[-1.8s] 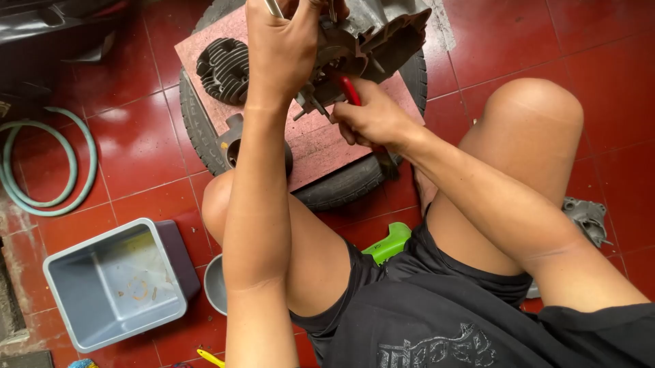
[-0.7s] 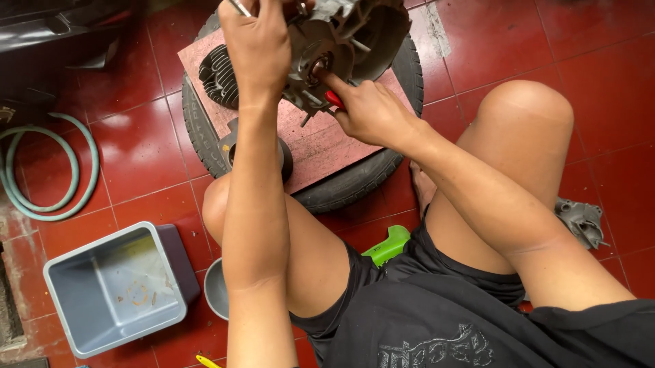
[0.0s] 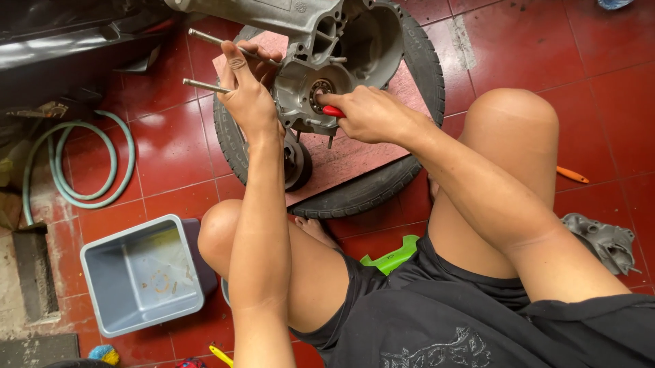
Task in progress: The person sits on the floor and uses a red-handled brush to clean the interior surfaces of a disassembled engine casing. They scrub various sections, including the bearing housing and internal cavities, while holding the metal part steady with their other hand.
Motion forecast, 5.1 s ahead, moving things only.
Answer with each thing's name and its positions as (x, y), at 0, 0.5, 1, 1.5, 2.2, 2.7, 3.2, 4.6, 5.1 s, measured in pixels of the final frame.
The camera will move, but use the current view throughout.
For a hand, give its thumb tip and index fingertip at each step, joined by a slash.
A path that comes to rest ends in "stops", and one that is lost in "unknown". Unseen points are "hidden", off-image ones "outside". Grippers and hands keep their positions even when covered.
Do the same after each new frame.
gray metal engine casing: (322, 46) (316, 58) (297, 63) (288, 64) (294, 84) (283, 79) (296, 79) (292, 83) (282, 92)
red-handled brush: (343, 113) (340, 121) (350, 114) (347, 110) (357, 128) (317, 14) hidden (188, 106) (239, 87)
left hand: (227, 45)/(258, 48) (212, 70)/(239, 68) (196, 103)/(221, 94) (197, 109)/(217, 99) (189, 114)/(163, 100) (214, 25)/(210, 17) (273, 35)/(276, 20) (169, 103)/(177, 92) (203, 83)/(196, 80)
right hand: (346, 111)/(319, 99) (349, 119)/(310, 102) (325, 122)/(313, 112) (319, 114)/(319, 113) (339, 134)/(331, 131) (317, 4)/(316, 16) unknown

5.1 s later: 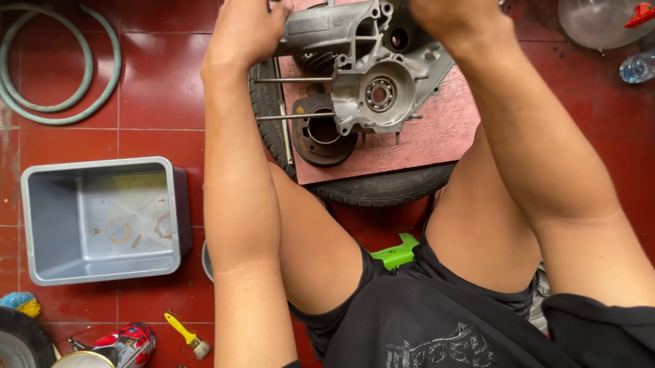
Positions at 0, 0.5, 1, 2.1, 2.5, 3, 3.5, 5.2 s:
gray metal engine casing: (374, 53) (384, 47) (389, 46) stops
red-handled brush: (362, 28) (424, 28) (480, 29) (434, 16) (427, 16) (435, 5) (437, 6) (444, 39)
left hand: (292, 9)/(280, 4) outside (395, 13)/outside (395, 12)/(374, 5) stops

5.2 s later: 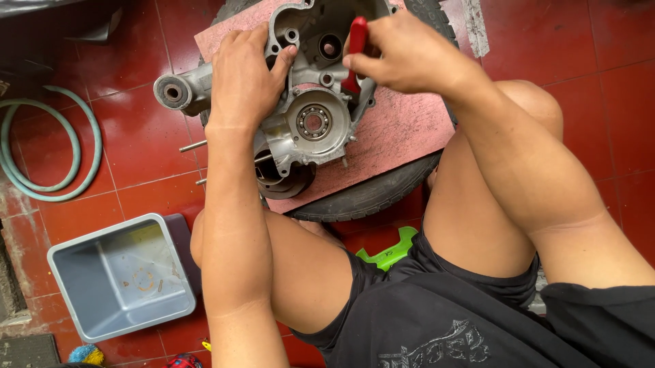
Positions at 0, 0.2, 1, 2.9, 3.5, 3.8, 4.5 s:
red-handled brush: (354, 63) (349, 62) (323, 54) hidden (321, 166) (298, 136) (328, 145)
left hand: (292, 46)/(273, 46) (290, 45)/(274, 46) (262, 47)/(268, 31) (264, 26)/(274, 32) (253, 96)/(240, 53) (244, 116)/(236, 75) (287, 129)/(279, 113)
right hand: (348, 49)/(362, 56) (349, 3)/(369, 16) (321, 53)/(315, 45) unknown

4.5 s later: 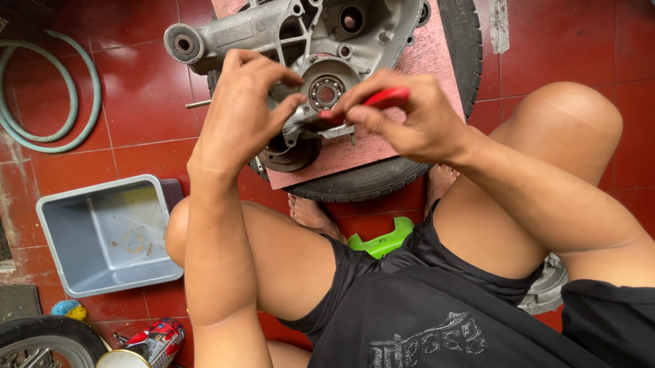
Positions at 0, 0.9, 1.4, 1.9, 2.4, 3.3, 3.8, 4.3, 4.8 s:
red-handled brush: (346, 112) (358, 83) (343, 86) (370, 90) (370, 74) (398, 59) (379, 57) (404, 59) (401, 58)
left hand: (303, 95)/(297, 77) (301, 109)/(300, 96) (276, 115)/(281, 104) (283, 120)/(280, 107) (307, 126)/(306, 109) (331, 95)/(322, 102) (333, 95)/(323, 112) (336, 96)/(318, 102) (322, 106)/(317, 105)
right hand: (349, 112)/(343, 106) (351, 97)/(345, 87) (343, 114)/(337, 107) (352, 92)/(357, 92) (352, 78)/(361, 75) (379, 52)/(386, 51) (371, 50)/(356, 45) (340, 103)/(359, 66) (327, 92)/(362, 68)

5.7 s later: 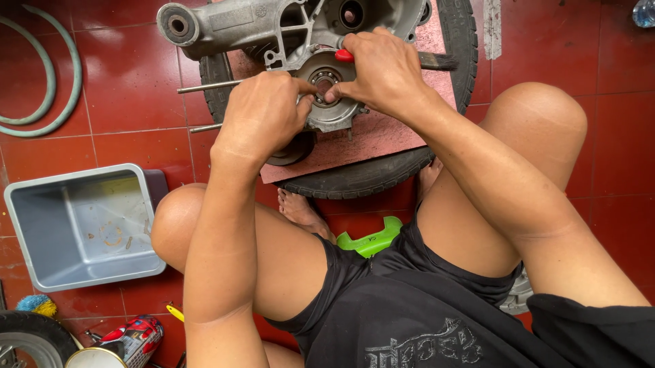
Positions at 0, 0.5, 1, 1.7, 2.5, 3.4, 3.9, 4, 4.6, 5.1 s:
left hand: (309, 101)/(314, 89) (307, 105)/(315, 85) (305, 107)/(316, 87) (311, 111)/(310, 101) (315, 99)/(297, 114) (311, 110)/(300, 112) (311, 109)/(300, 113) (311, 110)/(301, 112) (311, 108)/(303, 111) (306, 108)/(313, 96)
right hand: (322, 100)/(355, 61) (322, 101)/(350, 61) (320, 93)/(351, 61) (321, 75)/(352, 58) (319, 76)/(352, 59) (322, 80)/(355, 59) (323, 94)/(357, 62) (321, 84)/(356, 60) (318, 80)/(354, 58) (321, 86)/(354, 60)

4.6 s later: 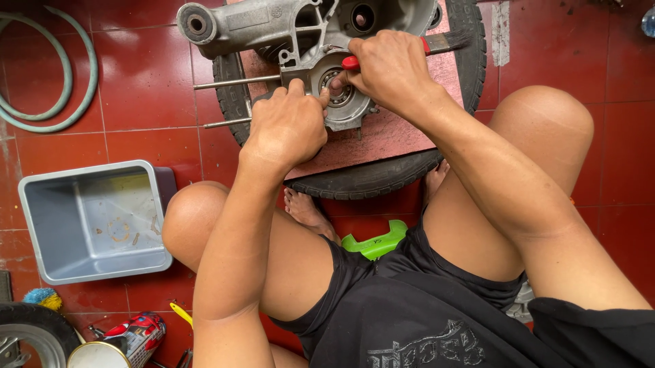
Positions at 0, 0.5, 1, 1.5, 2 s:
left hand: (322, 108)/(313, 111) (317, 107)/(324, 96) (301, 103)/(326, 79) (308, 105)/(325, 88) (319, 99)/(312, 106)
right hand: (329, 81)/(365, 60) (331, 87)/(364, 62) (335, 93)/(368, 62) (333, 93)/(367, 61) (328, 87)/(366, 58)

